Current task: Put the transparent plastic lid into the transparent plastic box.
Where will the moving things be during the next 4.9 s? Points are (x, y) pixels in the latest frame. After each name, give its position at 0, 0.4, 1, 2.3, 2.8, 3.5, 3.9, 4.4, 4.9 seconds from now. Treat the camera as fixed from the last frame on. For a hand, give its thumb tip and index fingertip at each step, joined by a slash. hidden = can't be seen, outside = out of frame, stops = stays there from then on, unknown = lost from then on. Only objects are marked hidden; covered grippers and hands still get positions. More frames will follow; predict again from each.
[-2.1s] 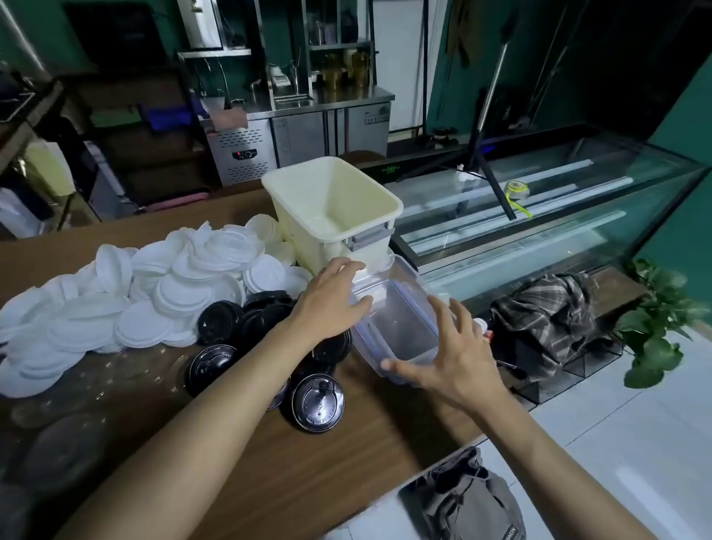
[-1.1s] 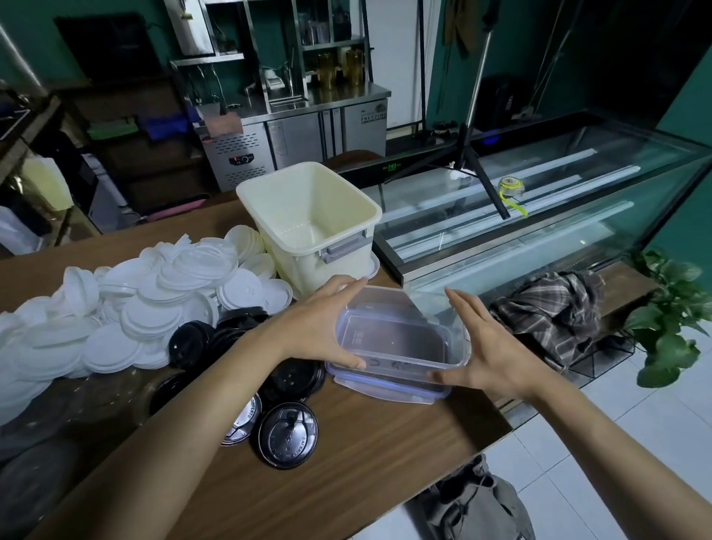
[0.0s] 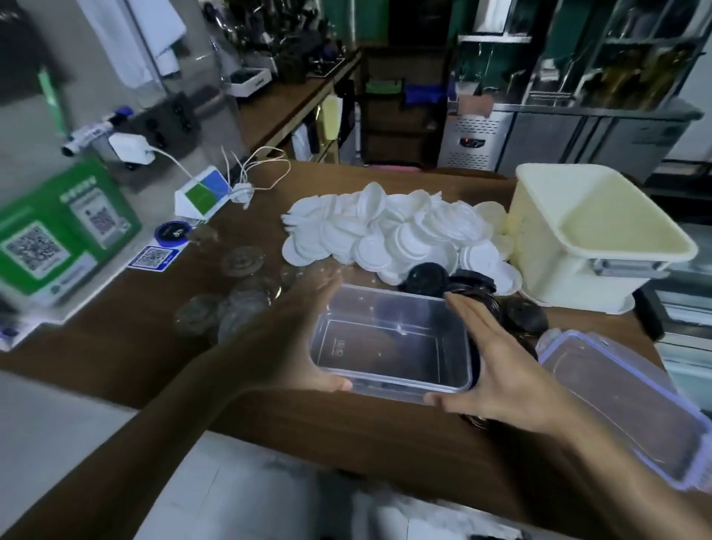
transparent plastic box: (392, 343) (369, 379) (360, 374) (358, 366) stops
transparent round lid: (245, 317) (245, 317) (245, 317) (243, 315) (250, 281) (297, 311) (290, 311) (308, 329) (334, 349)
transparent round lid: hidden (295, 306) (295, 306) (292, 305) (309, 275) (341, 354) (327, 365) (327, 366) hidden
left hand: (351, 386)/(348, 270) (318, 420)/(323, 305) (305, 405)/(314, 300) (251, 340)/(249, 278) (262, 308)/(260, 244) (298, 337)/(313, 279) (292, 337)/(305, 279) (310, 355)/(318, 307) (343, 379)/(320, 341)
right hand: (426, 400)/(443, 287) (385, 440)/(410, 325) (357, 432)/(395, 312) (295, 328)/(272, 288) (303, 303)/(295, 250) (318, 386)/(326, 333) (301, 386)/(313, 351) (325, 372)/(339, 329) (378, 358)/(370, 324)

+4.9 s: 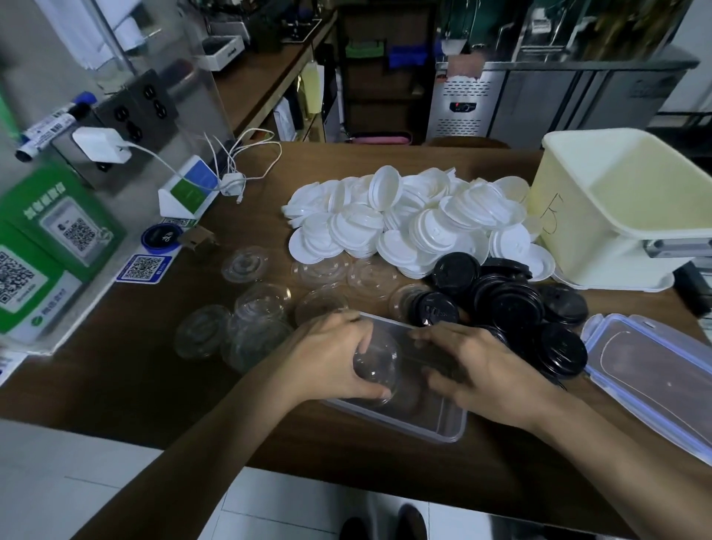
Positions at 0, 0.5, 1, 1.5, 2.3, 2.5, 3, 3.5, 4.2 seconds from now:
transparent round lid: (370, 362) (375, 380) (372, 376) (372, 376) (372, 376) (372, 376) hidden hidden hidden
transparent round lid: (258, 343) (258, 343) (258, 343) (248, 339) (254, 303) (266, 290) (326, 329) (362, 361) (374, 373)
transparent round lid: (323, 306) (323, 306) (323, 306) (310, 304) (326, 288) (345, 313) (379, 375) hidden hidden
left hand: (389, 399)/(357, 356) (390, 374)/(373, 357) (290, 329)/(286, 288) (267, 371)/(278, 299) (275, 338)/(275, 275) (289, 320)/(283, 265) (348, 356)/(330, 296) (380, 386)/(359, 331) (397, 394)/(365, 368)
right hand: (425, 372)/(411, 332) (429, 361)/(417, 337) (334, 303)/(331, 281) (300, 333)/(292, 281) (317, 320)/(309, 262) (347, 355)/(338, 300) (368, 401)/(358, 359) (410, 379)/(403, 344) (419, 353)/(415, 334)

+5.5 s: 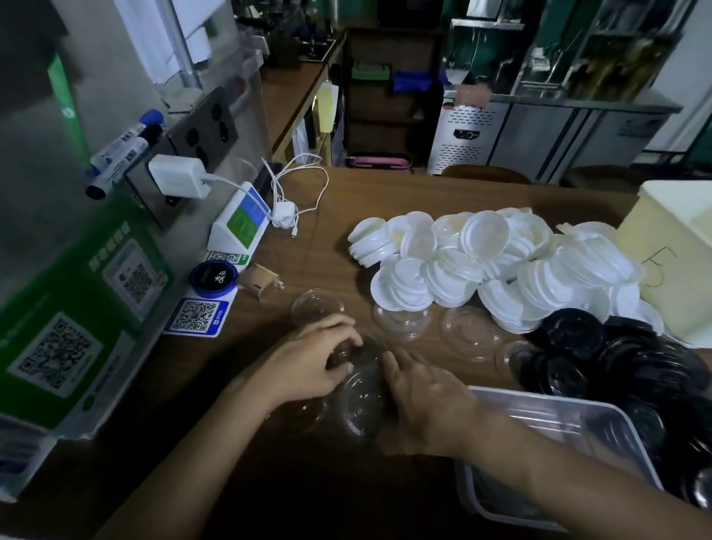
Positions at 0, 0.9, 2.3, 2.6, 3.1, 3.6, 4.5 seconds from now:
transparent round lid: (354, 347) (365, 347) (535, 463) (528, 466) (516, 464) stops
transparent round lid: (365, 401) (429, 372) (581, 486) hidden hidden hidden hidden
transparent round lid: (518, 363) (518, 363) (518, 363) (518, 363) (518, 363) (520, 360) (523, 348)
left hand: (352, 364)/(362, 343) (365, 377)/(374, 317) (558, 514)/(531, 436) (544, 506)/(530, 447) (529, 377)/(523, 376) (487, 362)/(483, 334) (489, 367)/(467, 328)
right hand: (372, 443)/(376, 343) (421, 423)/(414, 333) (601, 509)/(572, 420) (609, 489)/(571, 412) (556, 373)/(550, 348) (519, 389)/(508, 340) (526, 379)/(505, 318)

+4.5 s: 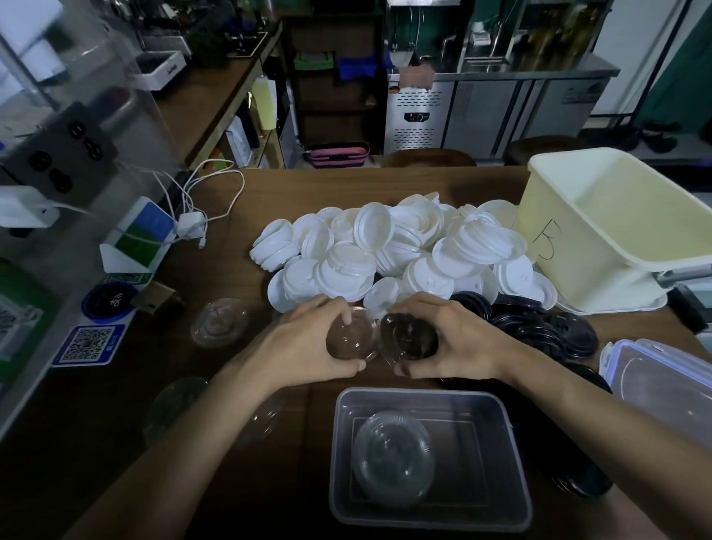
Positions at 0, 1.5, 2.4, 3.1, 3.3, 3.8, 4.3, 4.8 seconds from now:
transparent round lid: (353, 336) (387, 438) hidden hidden hidden hidden hidden hidden
transparent round lid: (406, 338) (445, 380) (370, 436) stops
transparent round lid: (220, 323) (220, 323) (220, 323) (220, 323) (220, 323) (247, 336) (255, 331) (260, 327)
transparent round lid: (301, 320) (301, 320) (301, 320) (301, 320) (301, 320) (317, 334) (321, 333) (331, 334)
left hand: (364, 364)/(345, 326) (414, 480)/(383, 410) (302, 400)/(314, 402) (264, 365)/(261, 345) (251, 353)/(249, 335) (262, 349)/(257, 326) (268, 351)/(251, 321) (271, 349)/(254, 310)
right hand: (398, 372)/(385, 312) (446, 431)/(423, 345) (358, 491)/(362, 413) (317, 356)/(316, 332) (317, 350)/(298, 328) (323, 359)/(317, 326) (317, 364)/(324, 316) (335, 368)/(332, 329)

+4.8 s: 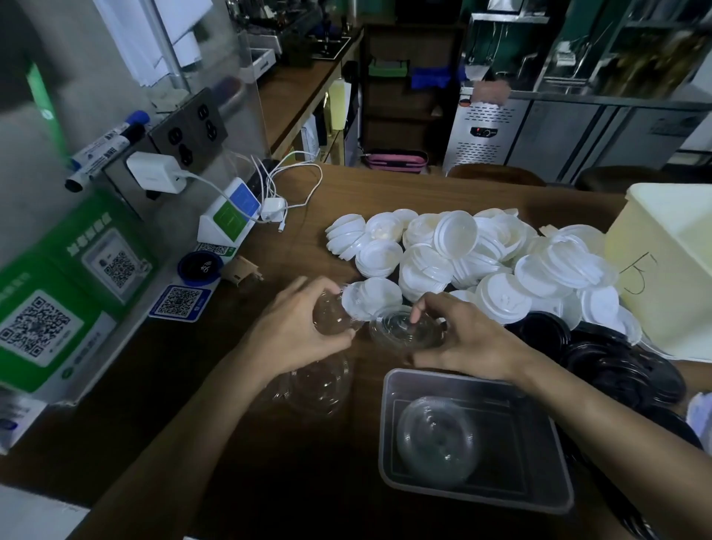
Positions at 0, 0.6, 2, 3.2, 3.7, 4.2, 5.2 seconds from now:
transparent round lid: (337, 312) (421, 353) (443, 440) (434, 441) (434, 441) hidden hidden
transparent round lid: (405, 331) (454, 424) hidden hidden hidden hidden hidden
transparent round lid: (260, 380) (260, 380) (260, 380) (266, 362) (350, 352) (432, 409) (447, 443)
transparent round lid: (317, 381) (317, 381) (317, 381) (316, 352) (419, 384) (452, 443) hidden
left hand: (352, 334)/(341, 295) (444, 393)/(435, 330) (457, 442)/(448, 408) (286, 403)/(279, 326) (374, 367)/(367, 330) (452, 451)/(432, 391) (444, 473)/(445, 422)
right hand: (413, 362)/(413, 325) (482, 471)/(456, 401) (481, 416)/(467, 385) (311, 392)/(305, 337) (414, 446)/(406, 358) (446, 497)/(431, 400) (478, 470)/(458, 417)

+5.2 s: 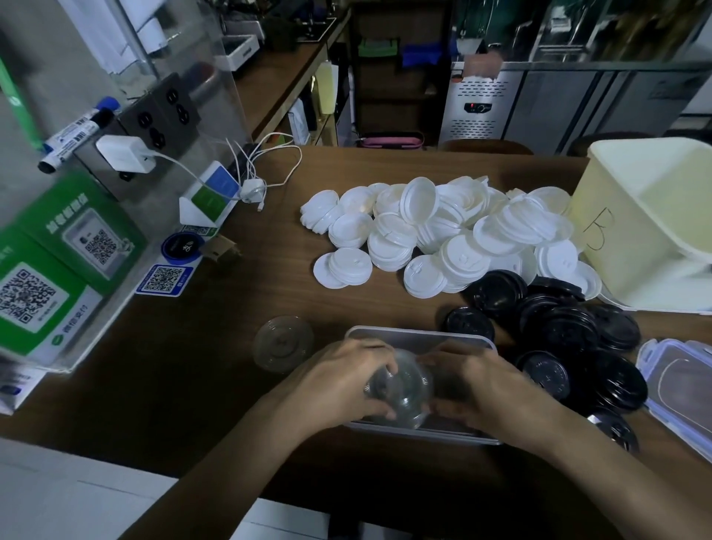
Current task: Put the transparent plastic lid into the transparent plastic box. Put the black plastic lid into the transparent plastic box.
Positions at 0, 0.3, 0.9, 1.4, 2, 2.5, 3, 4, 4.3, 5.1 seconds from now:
transparent round lid: (284, 343) (284, 343) (283, 339) (289, 335) (408, 381) (403, 385) (392, 383) (379, 374) (379, 374) hidden
black round lid: (542, 376) (542, 376) (542, 376) (542, 376) (542, 376) (542, 376) (542, 376) (546, 382) (544, 383) (466, 369)
black round lid: (612, 433) (612, 433) (612, 433) (612, 433) (612, 433) (612, 433) (612, 433) (615, 452) (613, 451) (581, 389)
left hand: (396, 414)/(398, 370) (398, 414)/(400, 370) (304, 354)/(300, 307) (302, 359)/(298, 301) (430, 416)/(412, 354) (414, 412)/(406, 362) (403, 410)/(398, 363) (552, 415)/(559, 358) (549, 411)/(559, 357) (475, 410)/(476, 342)
right hand: (426, 409)/(408, 364) (427, 406)/(413, 365) (349, 346)/(344, 310) (361, 337)/(359, 308) (453, 358)/(447, 333) (440, 408)/(424, 374) (407, 405)/(400, 355) (592, 447)/(595, 380) (580, 481)/(588, 398) (548, 416)/(556, 336)

